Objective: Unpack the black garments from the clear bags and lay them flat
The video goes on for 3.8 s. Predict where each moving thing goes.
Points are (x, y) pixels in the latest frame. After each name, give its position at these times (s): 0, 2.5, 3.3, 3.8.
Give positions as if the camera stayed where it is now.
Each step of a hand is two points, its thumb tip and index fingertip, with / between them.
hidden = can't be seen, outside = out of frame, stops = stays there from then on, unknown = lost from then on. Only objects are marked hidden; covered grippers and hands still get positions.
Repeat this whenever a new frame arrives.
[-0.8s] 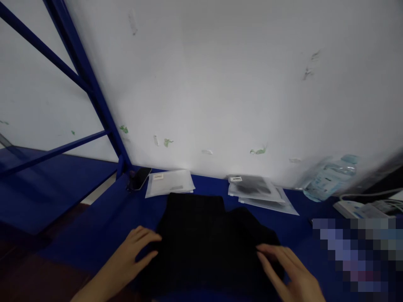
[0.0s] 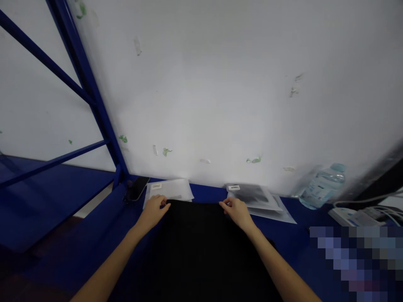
black garment: (203, 250) (209, 240) stops
clear zip bag: (252, 196) (252, 196) (262, 203) (271, 210)
black garment: (251, 194) (251, 194) (261, 201) (270, 208)
right hand: (220, 201)/(222, 203) (272, 210)/(273, 206) unknown

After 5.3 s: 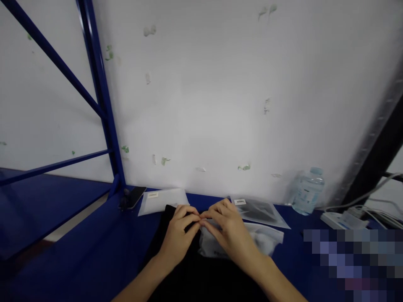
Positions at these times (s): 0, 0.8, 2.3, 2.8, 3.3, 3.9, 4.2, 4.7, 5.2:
clear zip bag: (242, 240) (203, 235) (203, 247) (198, 246) (174, 200) (167, 199) stops
black garment: (242, 242) (203, 239) (201, 251) (196, 253) (195, 274) (181, 263) (204, 254) (198, 257) (203, 261)
left hand: (201, 220)/(206, 223) (173, 220)/(174, 225) (175, 247)/(182, 252) (181, 224)/(192, 246) (163, 183)/(164, 185) (171, 240)/(176, 241) (181, 262)/(179, 256) (177, 246)/(176, 248) (163, 231)/(163, 231)
right hand: (203, 219)/(199, 216) (220, 216)/(217, 218) (212, 253)/(206, 243) (209, 247)/(202, 247) (194, 276)/(187, 288) (189, 261)/(183, 251) (233, 236)/(233, 230) (227, 230)/(224, 224) (248, 232)/(249, 225)

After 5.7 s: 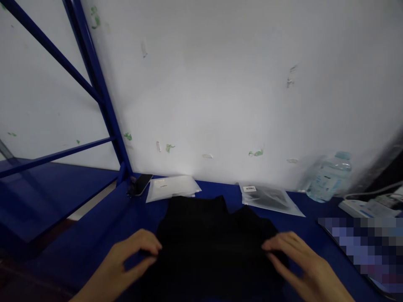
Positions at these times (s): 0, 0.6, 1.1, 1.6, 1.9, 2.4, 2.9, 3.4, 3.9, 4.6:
black garment: (211, 253) (207, 251) (205, 243) (209, 246) (215, 247) (216, 246) (216, 252) stops
clear zip bag: (270, 199) (270, 199) (270, 199) (270, 199) (270, 199) (270, 199) (270, 199) (270, 199) (270, 199) (259, 184)
black garment: (269, 198) (269, 198) (269, 198) (269, 198) (269, 198) (269, 198) (269, 198) (269, 198) (269, 198) (259, 184)
left hand: (155, 253)/(157, 255) (152, 251)/(168, 238) (167, 199)/(169, 202) (176, 216)/(183, 205) (182, 253)/(188, 226) (182, 252)/(188, 226) (183, 252)/(189, 226) (182, 247)/(189, 227) (179, 245)/(188, 228) (179, 239)/(185, 227)
right hand: (266, 250)/(260, 248) (242, 246)/(241, 246) (221, 194)/(224, 202) (238, 211)/(239, 213) (258, 238)/(255, 237) (243, 194)/(244, 191) (237, 249)/(240, 217) (240, 244)/(241, 218) (284, 209)/(271, 202) (273, 177)/(272, 179)

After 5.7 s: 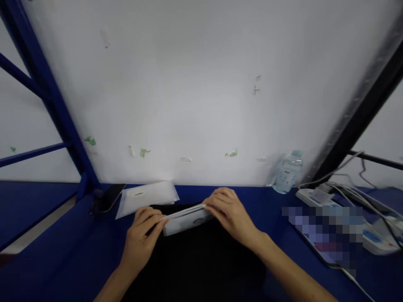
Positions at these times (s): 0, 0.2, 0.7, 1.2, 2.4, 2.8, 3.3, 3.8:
clear zip bag: (187, 219) (199, 217) (191, 218) (196, 230) (150, 196) stops
black garment: (188, 221) (200, 219) (196, 220) (198, 236) (184, 254) (208, 247) (207, 251) (211, 249)
left hand: (165, 219)/(170, 222) (167, 220)/(171, 222) (170, 225)/(170, 224) (172, 238)/(179, 222) (175, 248)/(181, 236) (187, 262)/(184, 250) (186, 262)/(188, 249) (170, 238)/(170, 237)
right hand: (207, 208)/(203, 206) (231, 200)/(226, 198) (216, 215)/(210, 216) (206, 240)/(200, 223) (183, 284)/(182, 252) (232, 232)/(230, 227) (229, 250)/(232, 224) (260, 220)/(257, 225)

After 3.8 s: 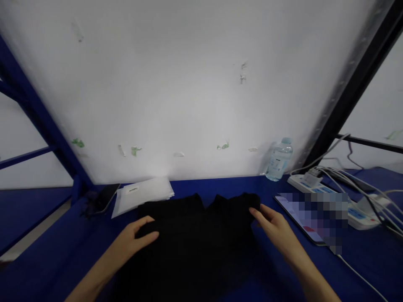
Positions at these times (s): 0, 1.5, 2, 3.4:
black garment: (198, 239) (180, 256) (175, 250) (193, 238)
left hand: (162, 232)/(163, 232) (113, 284)/(125, 269) (129, 229)/(134, 227) unknown
right hand: (249, 208)/(246, 213) (233, 255)/(226, 257) (195, 212)/(197, 221) (215, 192)/(214, 193)

